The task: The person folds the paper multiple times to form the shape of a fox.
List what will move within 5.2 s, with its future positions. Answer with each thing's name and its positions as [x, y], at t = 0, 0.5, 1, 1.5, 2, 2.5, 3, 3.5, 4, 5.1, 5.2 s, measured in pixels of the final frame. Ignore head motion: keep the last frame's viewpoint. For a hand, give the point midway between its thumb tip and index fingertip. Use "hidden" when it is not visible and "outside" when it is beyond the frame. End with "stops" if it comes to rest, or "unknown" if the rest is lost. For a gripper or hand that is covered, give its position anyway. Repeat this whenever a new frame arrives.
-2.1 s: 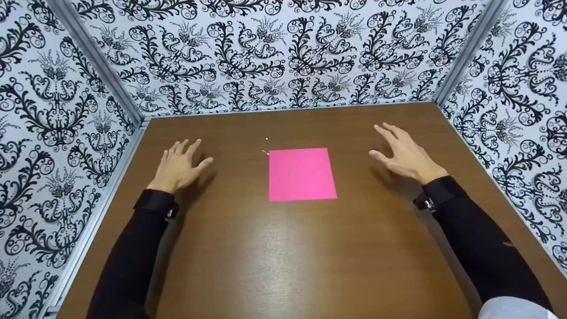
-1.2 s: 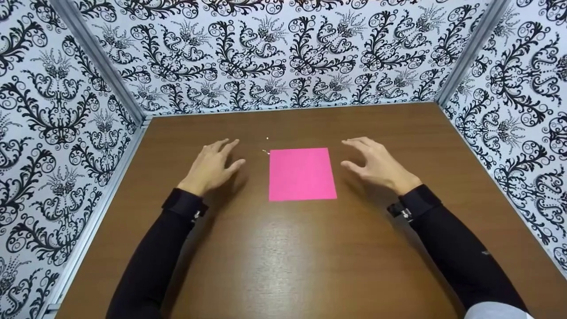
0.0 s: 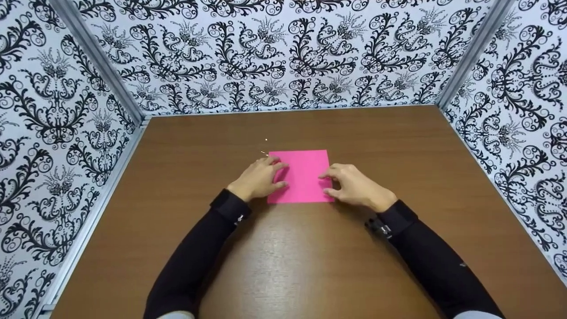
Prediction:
pink origami paper: [300, 176] [298, 176] [297, 179] [295, 181] [294, 183] [293, 185] stops
left hand: [289, 177] [288, 179] [286, 178] [284, 178] [288, 182] [288, 186] [288, 189] [285, 181] [277, 164] stops
right hand: [323, 188] [322, 195] [319, 201] [316, 206] [312, 210] [312, 208] [310, 212] stops

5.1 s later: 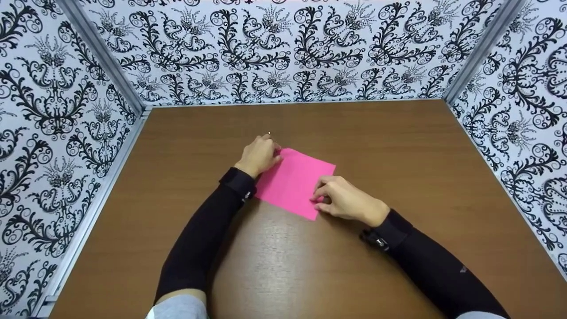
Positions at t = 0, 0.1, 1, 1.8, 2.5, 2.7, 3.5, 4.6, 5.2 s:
pink origami paper: [295, 183] [295, 183] [295, 182] [295, 180] [294, 182] [294, 183] [300, 186] [307, 184] [306, 185]
left hand: [282, 157] [283, 158] [284, 155] [286, 142] [287, 152] [288, 155] [296, 175] [305, 201] [307, 210]

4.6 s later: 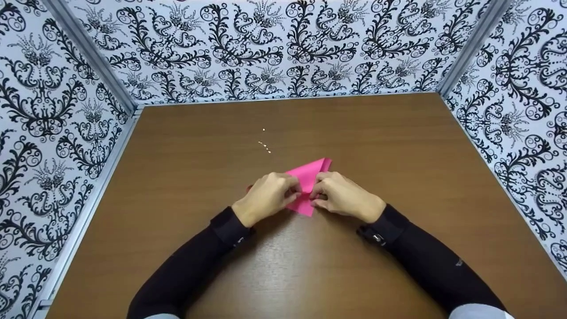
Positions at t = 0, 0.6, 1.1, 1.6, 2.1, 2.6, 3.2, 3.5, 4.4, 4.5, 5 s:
left hand: [301, 197] [303, 206] [305, 209] [306, 212] [305, 209] [303, 208] [304, 211] stops

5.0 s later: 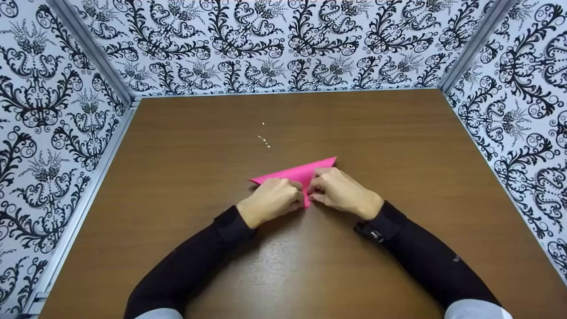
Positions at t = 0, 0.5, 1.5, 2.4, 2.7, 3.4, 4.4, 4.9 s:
left hand: [305, 208] [304, 209] [296, 199] [294, 203] stops
right hand: [312, 199] [311, 200] [311, 201] [309, 180] [300, 174] [290, 173] [291, 167] [292, 167]

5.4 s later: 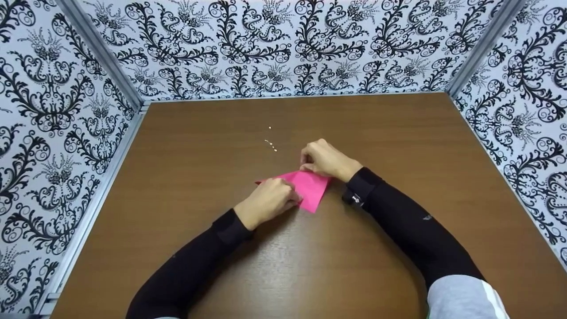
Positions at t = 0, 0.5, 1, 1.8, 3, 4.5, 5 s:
left hand: [297, 207] [299, 206] [299, 206] [299, 206] [300, 206] [299, 187] [301, 185]
right hand: [302, 169] [307, 169] [316, 167] [334, 162] [328, 164] [316, 191] [316, 192]

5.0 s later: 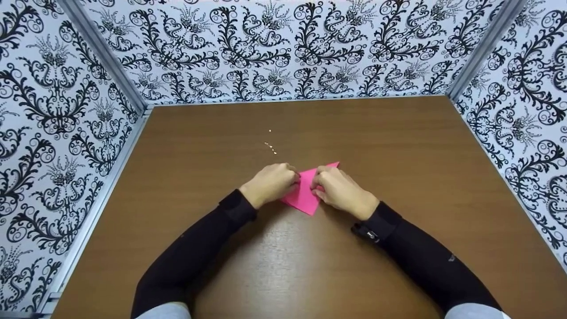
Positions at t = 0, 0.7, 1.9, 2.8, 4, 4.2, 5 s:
left hand: [299, 188] [298, 190] [289, 185] [277, 189] [243, 198] [240, 197] [273, 187]

